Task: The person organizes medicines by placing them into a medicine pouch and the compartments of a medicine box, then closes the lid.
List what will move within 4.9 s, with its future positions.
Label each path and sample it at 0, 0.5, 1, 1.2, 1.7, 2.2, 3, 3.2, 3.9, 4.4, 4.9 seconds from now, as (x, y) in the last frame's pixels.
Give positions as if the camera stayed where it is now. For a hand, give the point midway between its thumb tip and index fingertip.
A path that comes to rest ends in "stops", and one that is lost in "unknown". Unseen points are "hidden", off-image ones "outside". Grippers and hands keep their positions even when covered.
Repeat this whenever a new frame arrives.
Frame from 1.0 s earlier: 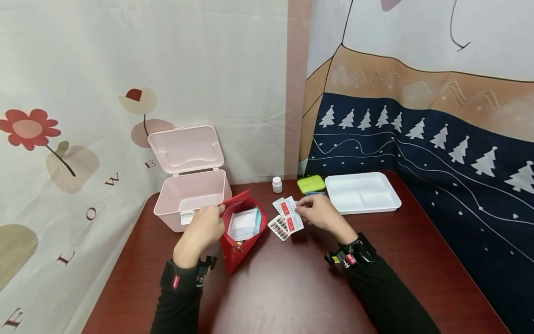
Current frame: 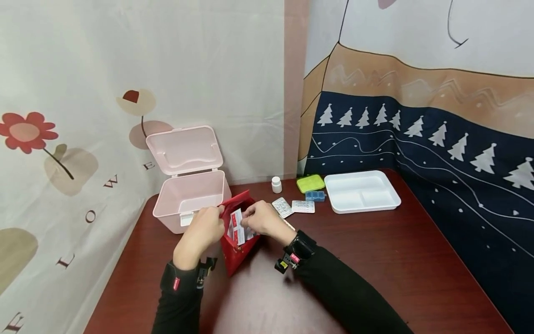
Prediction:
blister pack of orange capsules: (281, 227) (281, 227) (281, 227) (281, 227) (281, 227) (281, 228) (278, 225) (278, 226) (279, 228) (284, 219) (272, 213)
right hand: (243, 224) (234, 235) (240, 236) (246, 228) (275, 212) (286, 221) (284, 236) (284, 236) (287, 229) (291, 217) (281, 210)

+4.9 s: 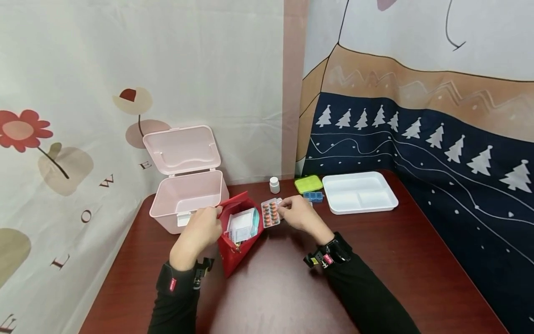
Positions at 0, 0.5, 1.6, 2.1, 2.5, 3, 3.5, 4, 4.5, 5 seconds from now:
blister pack of orange capsules: (270, 213) (252, 217) (236, 221) stops
right hand: (279, 210) (260, 214) (244, 216) (261, 210) (295, 205) (302, 209) (303, 213) (304, 214) (303, 216) (305, 209)

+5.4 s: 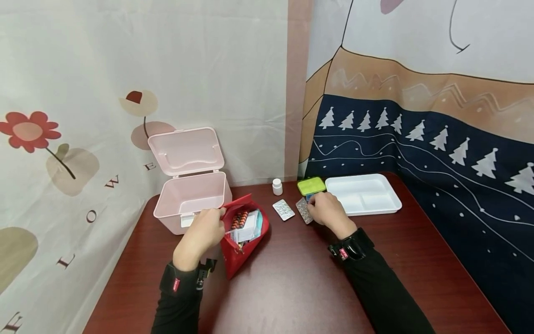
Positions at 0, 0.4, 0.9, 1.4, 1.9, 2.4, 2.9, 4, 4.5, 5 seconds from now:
silver blister pack of white tablets: (304, 211) (299, 211) (283, 208) (255, 217) (241, 225) (234, 229) stops
right hand: (311, 208) (308, 209) (291, 207) (263, 215) (247, 223) (239, 225) (259, 217) (289, 204) (284, 210) (288, 219)

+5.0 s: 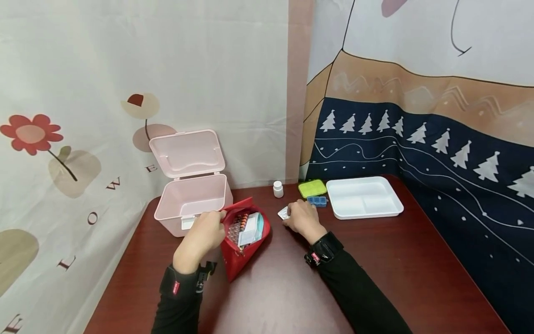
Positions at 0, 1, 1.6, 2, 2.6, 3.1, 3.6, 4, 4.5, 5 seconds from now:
silver blister pack of white tablets: (284, 213) (295, 214) (287, 212) (280, 213) (258, 220) (247, 217) (240, 221) (238, 223) stops
right hand: (288, 221) (306, 213) (294, 210) (287, 212) (266, 220) (254, 217) (246, 219) (247, 218) (269, 216) (270, 237)

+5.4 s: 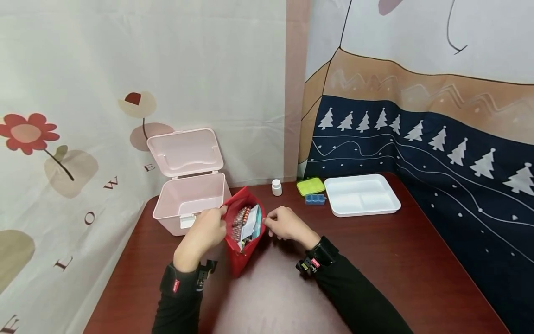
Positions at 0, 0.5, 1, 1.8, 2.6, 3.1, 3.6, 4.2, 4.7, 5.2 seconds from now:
red zippered medicine pouch: (244, 231) (264, 221) (282, 220) (283, 220) stops
left hand: (225, 215) (249, 209) (272, 203) (265, 212) (278, 237) (281, 240) (282, 246) (281, 249) stops
right hand: (266, 227) (283, 213) (299, 211) (302, 210) (301, 225) (295, 249) (292, 248) (294, 244) (300, 234) (298, 216)

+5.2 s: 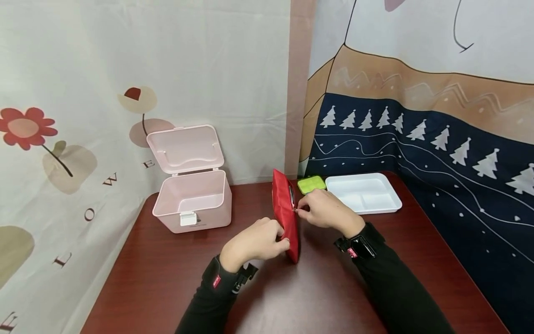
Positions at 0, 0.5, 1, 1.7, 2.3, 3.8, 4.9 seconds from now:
left hand: (280, 248) (280, 247) (282, 237) (280, 239) (282, 237) (282, 236) (286, 242)
right hand: (300, 214) (299, 212) (300, 208) (301, 202) (299, 199) (302, 197) (300, 178)

